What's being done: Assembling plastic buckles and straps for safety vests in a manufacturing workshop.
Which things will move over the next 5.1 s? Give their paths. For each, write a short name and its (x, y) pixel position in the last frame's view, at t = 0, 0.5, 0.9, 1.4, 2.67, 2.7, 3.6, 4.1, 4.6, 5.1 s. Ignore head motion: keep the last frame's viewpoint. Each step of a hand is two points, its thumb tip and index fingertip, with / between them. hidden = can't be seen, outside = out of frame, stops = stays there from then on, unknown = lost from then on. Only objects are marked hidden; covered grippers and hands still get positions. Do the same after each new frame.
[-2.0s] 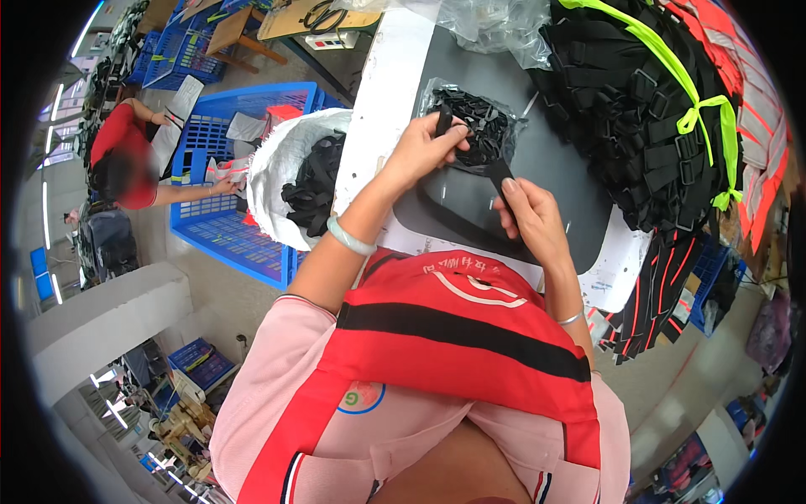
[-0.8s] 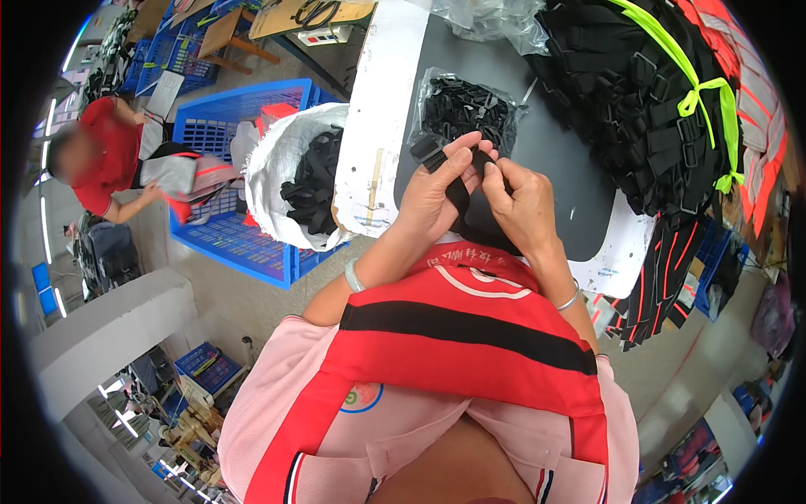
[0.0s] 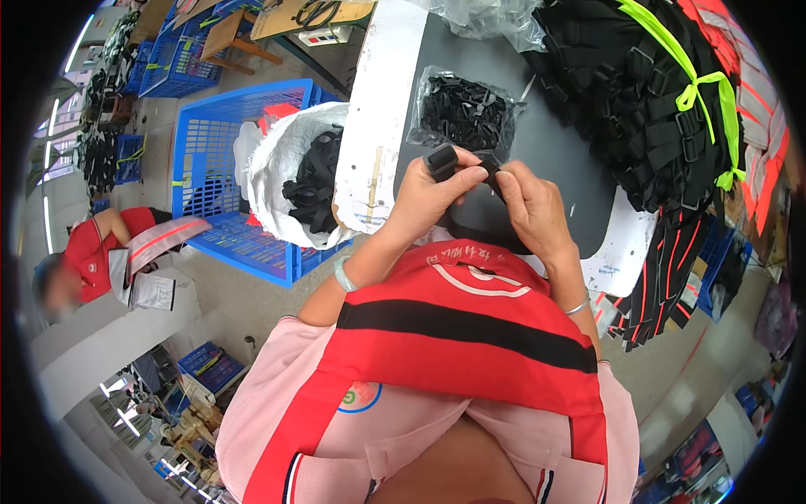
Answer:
black webbing strap: (476, 233) (470, 235) (472, 237) (493, 232) (483, 204) (483, 204) (483, 203) (472, 207) (255, 188) hidden
left hand: (479, 170)/(479, 171) (483, 163)/(483, 169) (470, 145)/(481, 156) (485, 177)/(501, 149) (476, 214)/(487, 183) (476, 215)/(488, 185) (499, 219)/(498, 184) (461, 198)/(458, 198) (181, 176)/(190, 171) (400, 131)/(403, 126)
right hand: (497, 183)/(495, 181) (496, 175)/(500, 169) (501, 182)/(498, 188) (507, 171)/(496, 170) (510, 193)/(510, 173) (515, 192)/(514, 172) (508, 192)/(508, 176) (467, 211)/(474, 179) (571, 107)/(573, 92) (577, 133)/(567, 118)

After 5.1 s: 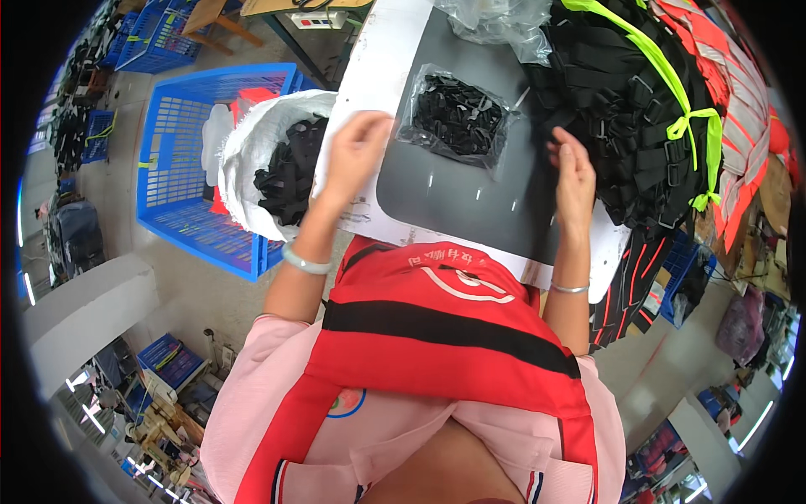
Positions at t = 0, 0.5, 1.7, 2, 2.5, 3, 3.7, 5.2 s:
black webbing strap: hidden (530, 128) (451, 231) (433, 220) (439, 224) (448, 227) (450, 237) (453, 234)
small black plastic buckle: hidden hidden hidden hidden (453, 118) (466, 144) (469, 155) (476, 169)
left hand: (389, 128)/(392, 122) (507, 142)/(508, 135) (364, 132)/(365, 133) (441, 132)/(439, 115) (445, 119)/(445, 114) (457, 144)/(461, 134) (460, 157)/(466, 149) (463, 175)/(468, 163)
right hand: (566, 145)/(557, 130) (544, 132)/(534, 120) (556, 204)/(541, 213) (508, 194)/(503, 210) (505, 179)/(505, 187) (482, 174)/(490, 178) (481, 173)/(490, 177) (485, 185)/(497, 191)

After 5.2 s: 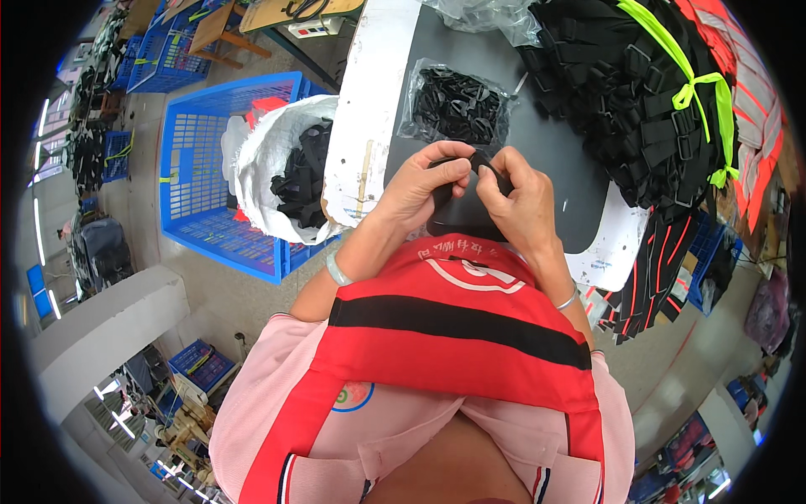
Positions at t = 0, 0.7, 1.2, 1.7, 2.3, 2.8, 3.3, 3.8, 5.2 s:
black webbing strap: (458, 224) (457, 217) (461, 222) (464, 225) (485, 233) (463, 226) (459, 210) (467, 197) (493, 183)
small black plastic buckle: (476, 157) (475, 173) (475, 179) (484, 170) hidden hidden hidden hidden hidden
left hand: (463, 165)/(469, 153) (465, 183)/(467, 165) (468, 186)/(468, 170) (475, 171)/(476, 172) (481, 168)/(480, 164) (397, 101)/(448, 106) (418, 176)/(454, 114) (459, 225)/(477, 118) (470, 199)/(476, 167)
right hand: (487, 173)/(500, 178) (480, 188)/(487, 189) (482, 190)/(489, 191) (491, 174)/(492, 169) (494, 179)/(495, 180) (479, 175)/(482, 196) (471, 187)/(465, 197) (474, 179)/(465, 185) (513, 188)/(527, 195)

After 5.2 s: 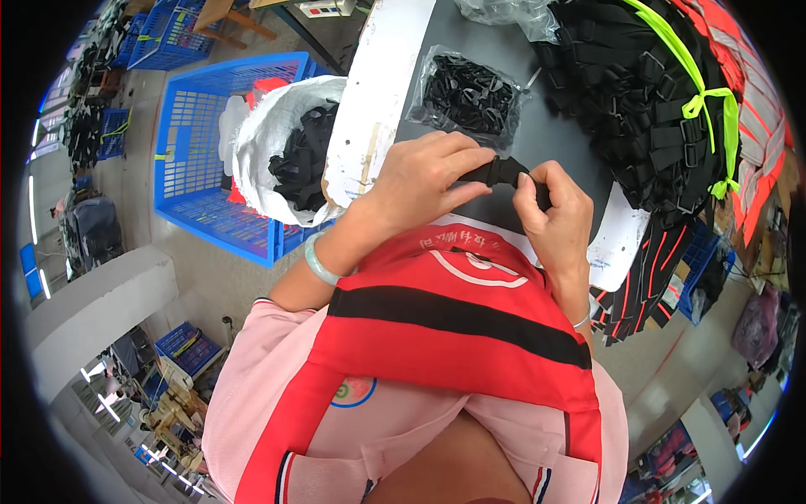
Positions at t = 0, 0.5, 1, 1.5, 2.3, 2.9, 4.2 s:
black webbing strap: (504, 173) (487, 198) (303, 172) hidden hidden hidden hidden
black webbing strap: hidden hidden hidden (547, 70) (559, 120) (481, 204) (481, 226)
left hand: (479, 187)/(488, 156) (478, 175)/(479, 162) (152, 157)/(163, 165) (305, 130)/(295, 126) (535, 149)/(530, 139) (327, 113)/(332, 108) (469, 121)/(473, 120)
right hand: (523, 179)/(536, 188) (482, 192)/(492, 164) (506, 140)/(504, 125) (552, 102)/(559, 88) (551, 146)/(537, 136) (600, 169)/(580, 170) (511, 151)/(509, 150)

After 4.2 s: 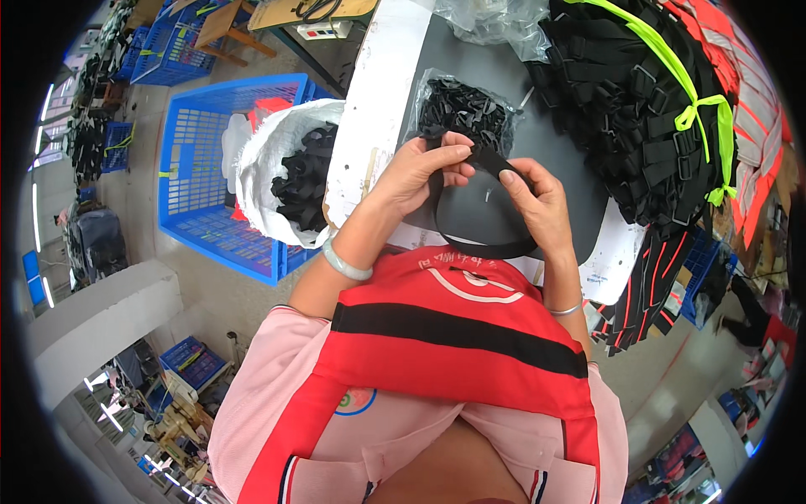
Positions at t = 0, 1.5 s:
small black plastic buckle: (471, 151) (486, 184)
left hand: (463, 146)/(467, 145) (474, 184)/(482, 177)
right hand: (504, 174)/(502, 173) (498, 193)/(504, 195)

